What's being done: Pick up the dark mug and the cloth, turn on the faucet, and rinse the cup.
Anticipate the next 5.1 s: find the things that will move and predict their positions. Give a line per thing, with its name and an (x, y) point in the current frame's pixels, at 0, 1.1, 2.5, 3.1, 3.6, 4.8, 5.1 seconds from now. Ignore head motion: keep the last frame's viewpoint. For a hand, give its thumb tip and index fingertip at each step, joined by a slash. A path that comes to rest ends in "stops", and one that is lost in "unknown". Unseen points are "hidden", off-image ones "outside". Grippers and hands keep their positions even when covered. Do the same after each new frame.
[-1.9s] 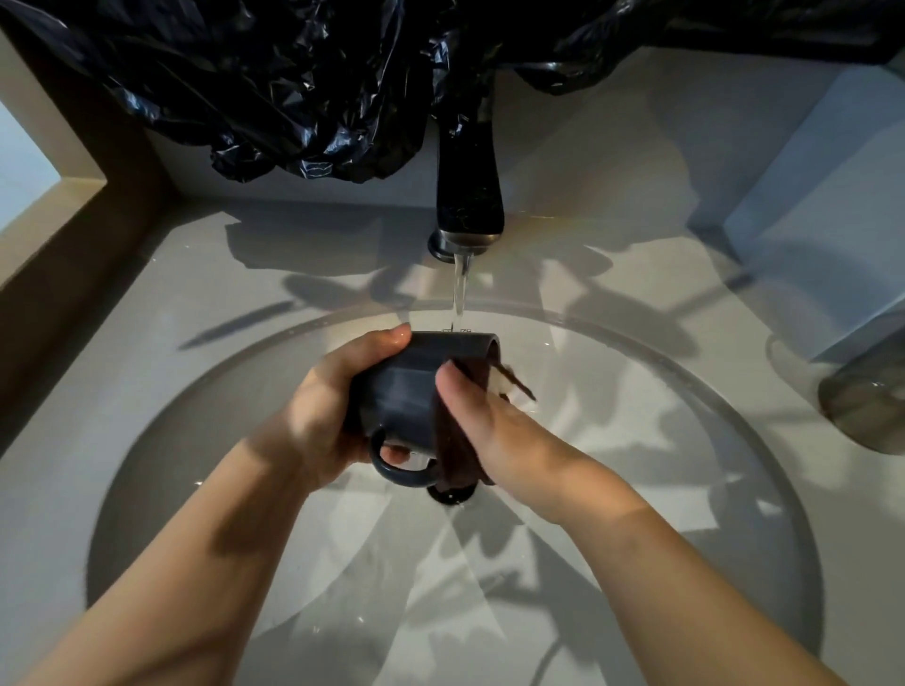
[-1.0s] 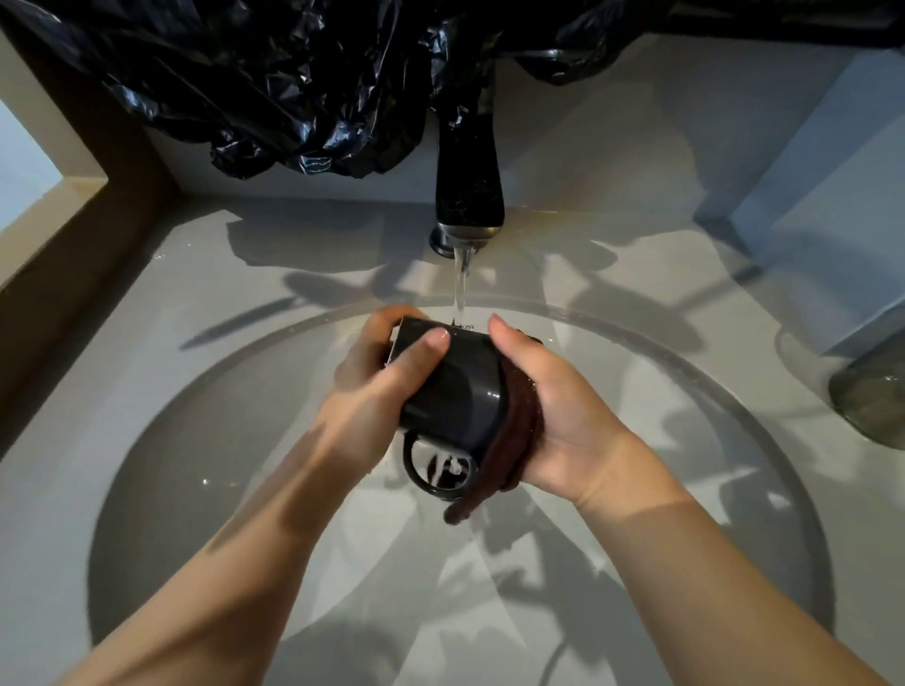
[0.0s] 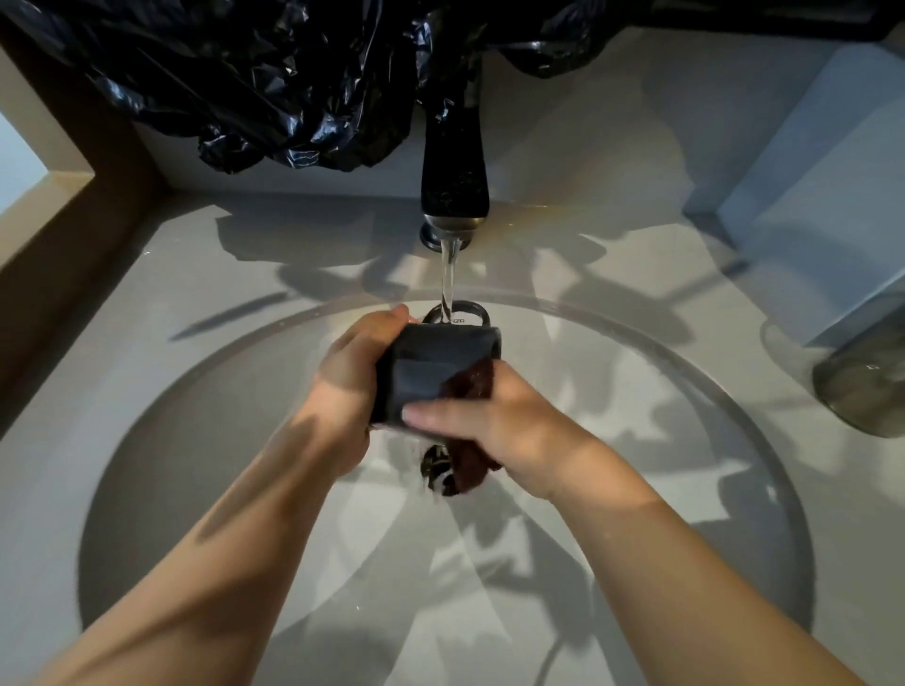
dark gray mug: (431, 375) (401, 378) (406, 387) (438, 376) (445, 361) (438, 383) (449, 370)
dark brown cloth: (468, 410) (457, 388) (461, 395) (472, 399) (502, 406) (484, 398) (501, 429)
left hand: (418, 306)/(429, 325) (389, 344)/(423, 364) (386, 317)/(406, 339) (413, 312)/(456, 338) (416, 302)/(435, 289) (428, 313)/(452, 343) (439, 315)/(438, 302)
right hand: (391, 416)/(387, 370) (415, 421)/(420, 393) (389, 455)/(381, 407) (414, 430)/(408, 390) (450, 348)/(427, 324) (419, 422)/(410, 392) (466, 323)/(441, 334)

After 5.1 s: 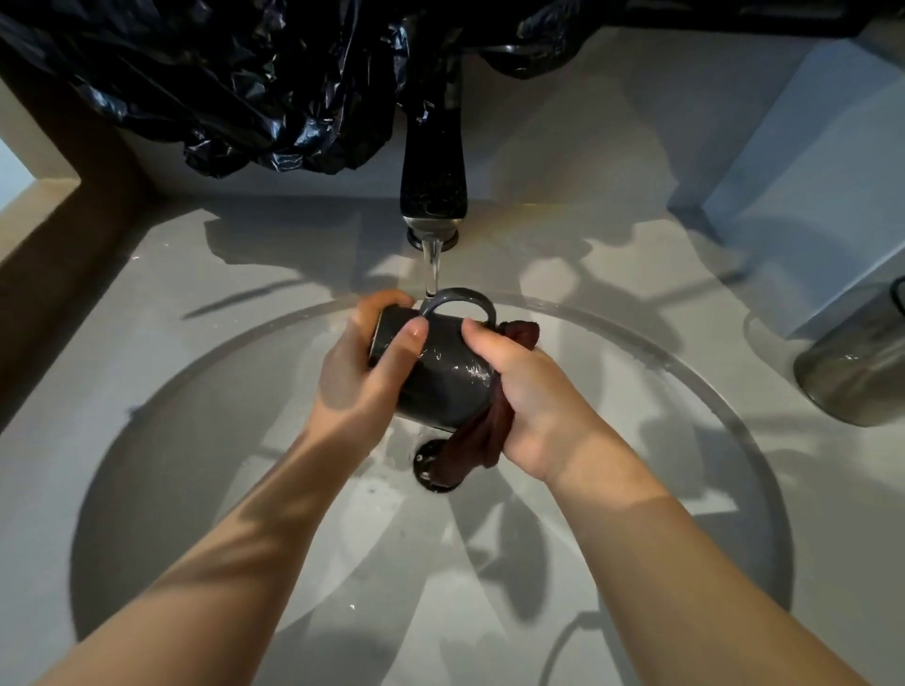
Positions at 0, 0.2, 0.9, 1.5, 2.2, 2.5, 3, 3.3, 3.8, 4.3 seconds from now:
dark gray mug: (436, 368) (408, 378) (408, 394) (414, 379) (424, 405) (408, 409) (406, 386) (413, 364) (443, 375) (413, 351)
dark brown cloth: (488, 424) (451, 371) (444, 421) (463, 384) (496, 326) (425, 374) (445, 355) (429, 457) (467, 449) (452, 460)
left hand: (423, 314)/(423, 301) (388, 322)/(421, 347) (389, 330)/(419, 363) (384, 315)/(420, 342) (388, 338)/(369, 373) (381, 346)/(400, 358) (377, 330)/(391, 339) (352, 305)/(364, 315) (371, 321)/(377, 385) (353, 304)/(364, 353)
right hand: (452, 321)/(428, 332) (392, 379)/(401, 357) (382, 489)/(376, 416) (376, 410)/(375, 371) (448, 329)/(460, 308) (357, 397)/(398, 322) (415, 349)/(419, 285) (469, 332)/(419, 342) (482, 347)/(442, 349) (465, 372)/(449, 387)

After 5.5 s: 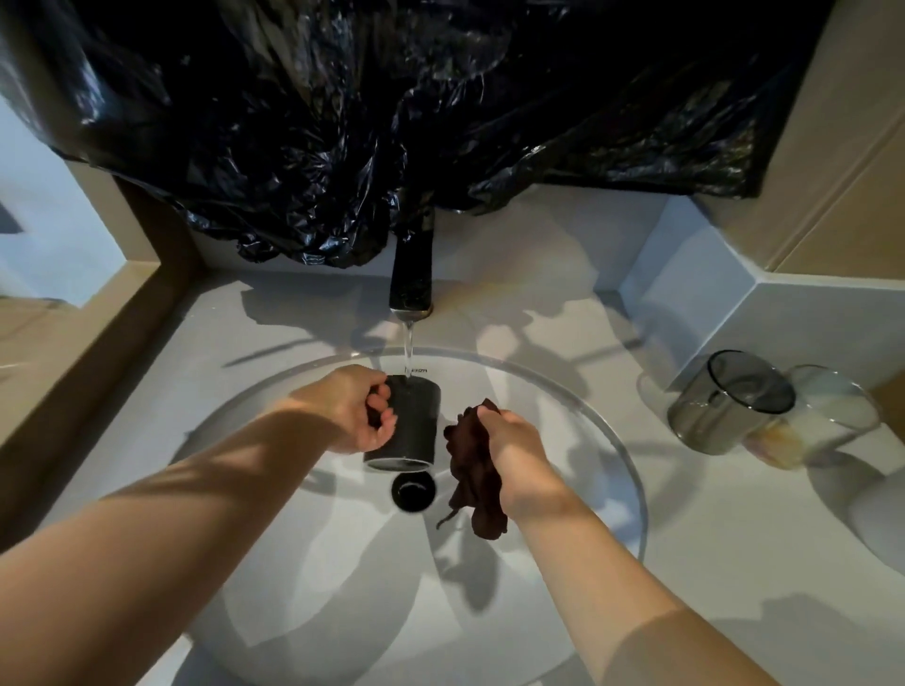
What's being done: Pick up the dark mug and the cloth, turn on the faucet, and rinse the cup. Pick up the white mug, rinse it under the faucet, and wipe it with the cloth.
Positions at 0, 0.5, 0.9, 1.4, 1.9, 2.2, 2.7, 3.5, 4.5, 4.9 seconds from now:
dark gray mug: (404, 423) (421, 425) (396, 419) (367, 445) (372, 440) (395, 451) (536, 417) (650, 370) (643, 370) (643, 370)
dark brown cloth: (475, 467) (491, 486) (487, 484) (492, 499) (495, 499) (505, 505) (625, 497) (719, 530) outside outside
white mug: (882, 521) (882, 521) (882, 521) (882, 521) (882, 521) (882, 521) (882, 521) (882, 521) (887, 488) (869, 482)
left hand: (388, 378)/(384, 391) (427, 399)/(415, 416) (409, 436)/(396, 449) (342, 483)/(341, 471) (250, 522)/(284, 513) (392, 462)/(379, 487) (491, 385)/(486, 432) (619, 370)/(636, 402) outside outside
right hand: (480, 414)/(468, 428) (491, 432)/(482, 449) (483, 431)/(474, 446) (481, 441)/(474, 451) (486, 438)/(476, 449) (516, 419)/(492, 450) (682, 406)/(630, 433) (797, 445)/(759, 460) outside outside

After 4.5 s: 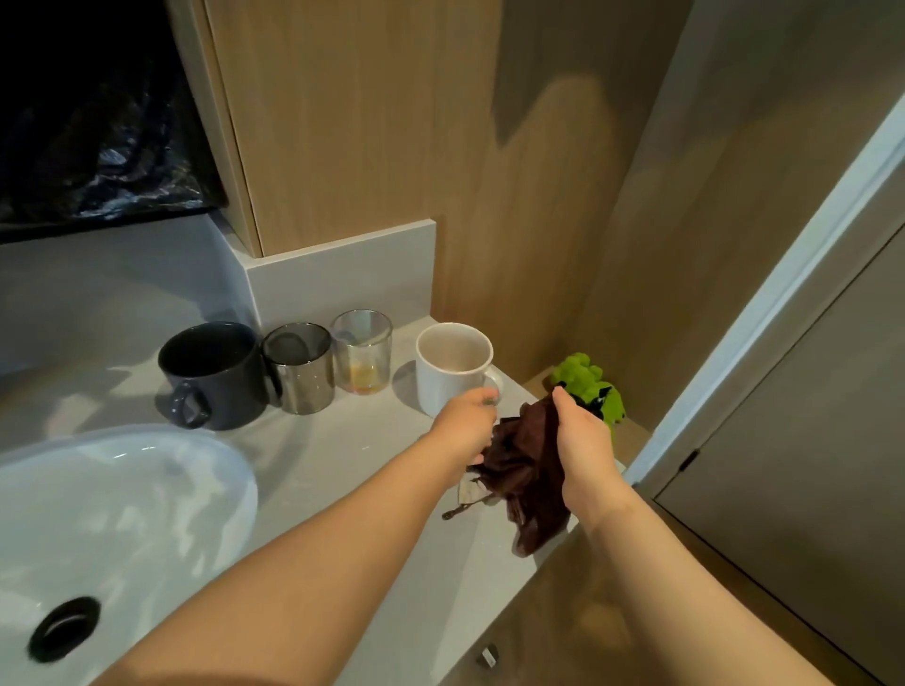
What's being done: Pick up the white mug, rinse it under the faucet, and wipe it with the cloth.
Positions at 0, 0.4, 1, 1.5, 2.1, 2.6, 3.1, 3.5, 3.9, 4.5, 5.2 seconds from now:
dark brown cloth: (523, 470) (516, 471) (316, 500) (77, 576) (82, 542) (37, 564) (84, 527) (79, 524) (80, 520) outside (59, 545)
white mug: (452, 368) (442, 369) (246, 456) outside outside outside outside outside outside outside (48, 555)
left hand: (488, 409)/(504, 388) (468, 392)/(485, 410) (157, 480)/(156, 521) outside outside outside outside outside outside outside outside
right hand: (548, 387)/(525, 415) (544, 389)/(522, 405) (325, 396)/(298, 427) (58, 474)/(54, 515) (68, 462)/(67, 489) outside (44, 463)/(54, 481) (48, 459)/(47, 478) (50, 454)/(52, 474) outside outside

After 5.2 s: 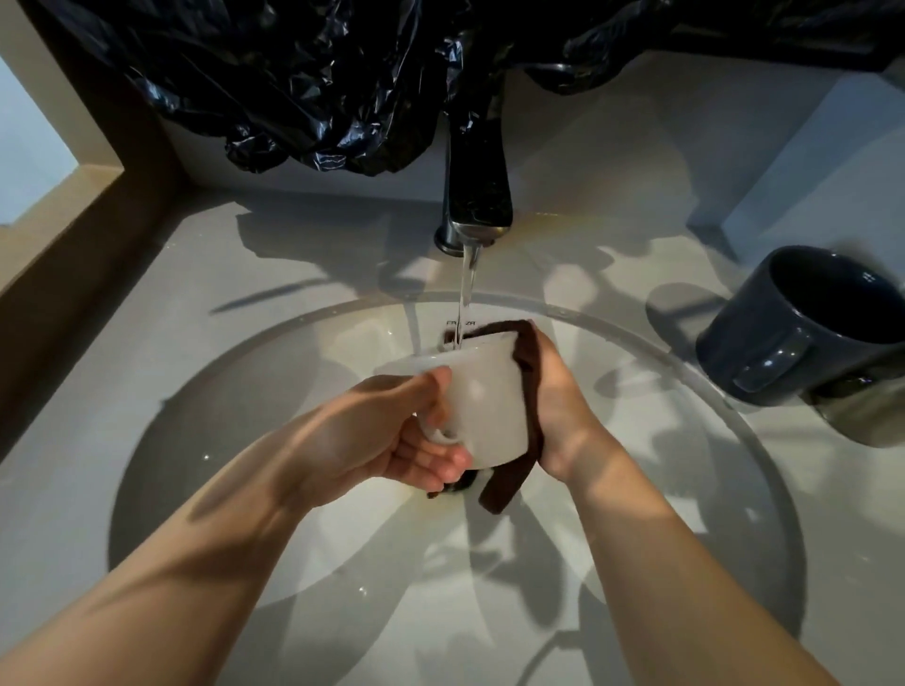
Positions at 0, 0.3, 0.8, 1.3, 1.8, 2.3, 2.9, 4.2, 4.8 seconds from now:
dark brown cloth: (523, 417) (514, 451) (522, 464) (484, 366) (475, 442) (469, 442) (447, 453) (493, 427) (475, 421)
white mug: (474, 400) (470, 386) (486, 383) (453, 415) (440, 421) (440, 435) (412, 416) (449, 389) (434, 363)
left hand: (444, 363)/(436, 422) (413, 347)/(424, 388) (477, 356)/(463, 294) (459, 332)/(463, 334) (450, 315)/(455, 329) (463, 326)/(467, 332) (431, 325)/(443, 335) (438, 312)/(440, 314) (397, 307)/(430, 322)
right hand: (513, 319)/(466, 347) (514, 324)/(461, 357) (527, 331)/(466, 352) (453, 353)/(450, 312) (445, 341)/(442, 305) (452, 340)/(450, 319) (441, 362)/(437, 308) (490, 313)/(433, 344) (477, 314)/(458, 304)

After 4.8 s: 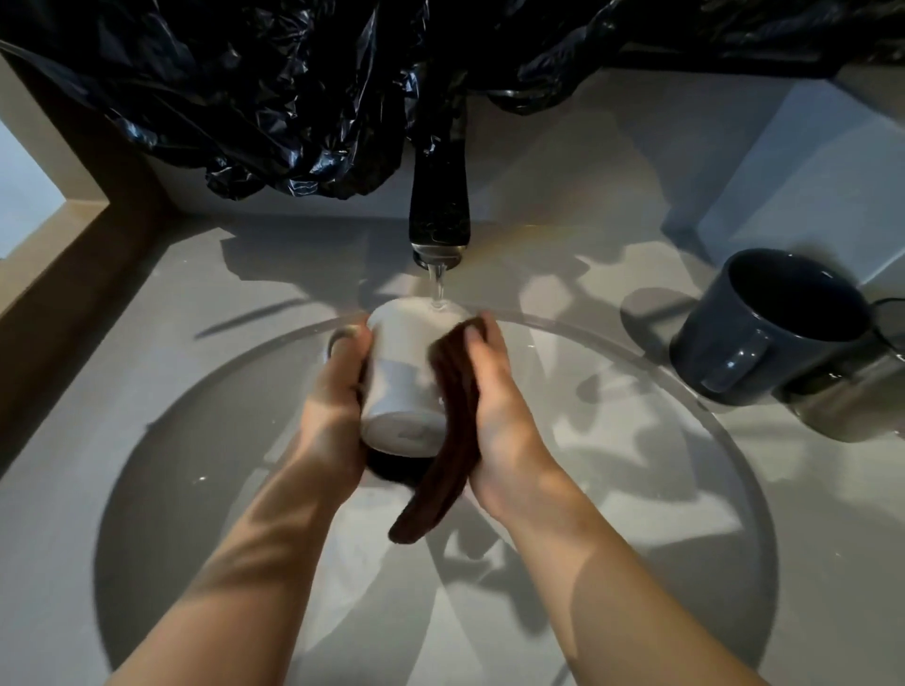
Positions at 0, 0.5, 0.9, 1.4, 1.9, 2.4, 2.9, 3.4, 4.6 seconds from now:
dark brown cloth: (452, 431) (470, 416) (430, 405) (437, 422) (463, 423) (439, 432) (414, 431) (405, 408) (472, 438)
white mug: (410, 376) (424, 385) (397, 382) (396, 373) (412, 381) (394, 368) (384, 367) (381, 363) (416, 399)
left hand: (373, 324)/(404, 337) (385, 331)/(392, 331) (370, 313)/(442, 349) (358, 301)/(444, 333) (398, 320)/(449, 330) (369, 306)/(427, 325) (365, 310)/(426, 330) (361, 313)/(431, 333) (439, 372)/(397, 315)
right hand: (450, 328)/(433, 317) (479, 313)/(467, 308) (406, 339)/(421, 296) (438, 328)/(454, 291) (450, 313)/(413, 331) (433, 337)/(430, 313) (389, 369)/(413, 292) (385, 366)/(414, 288) (482, 328)/(463, 348)

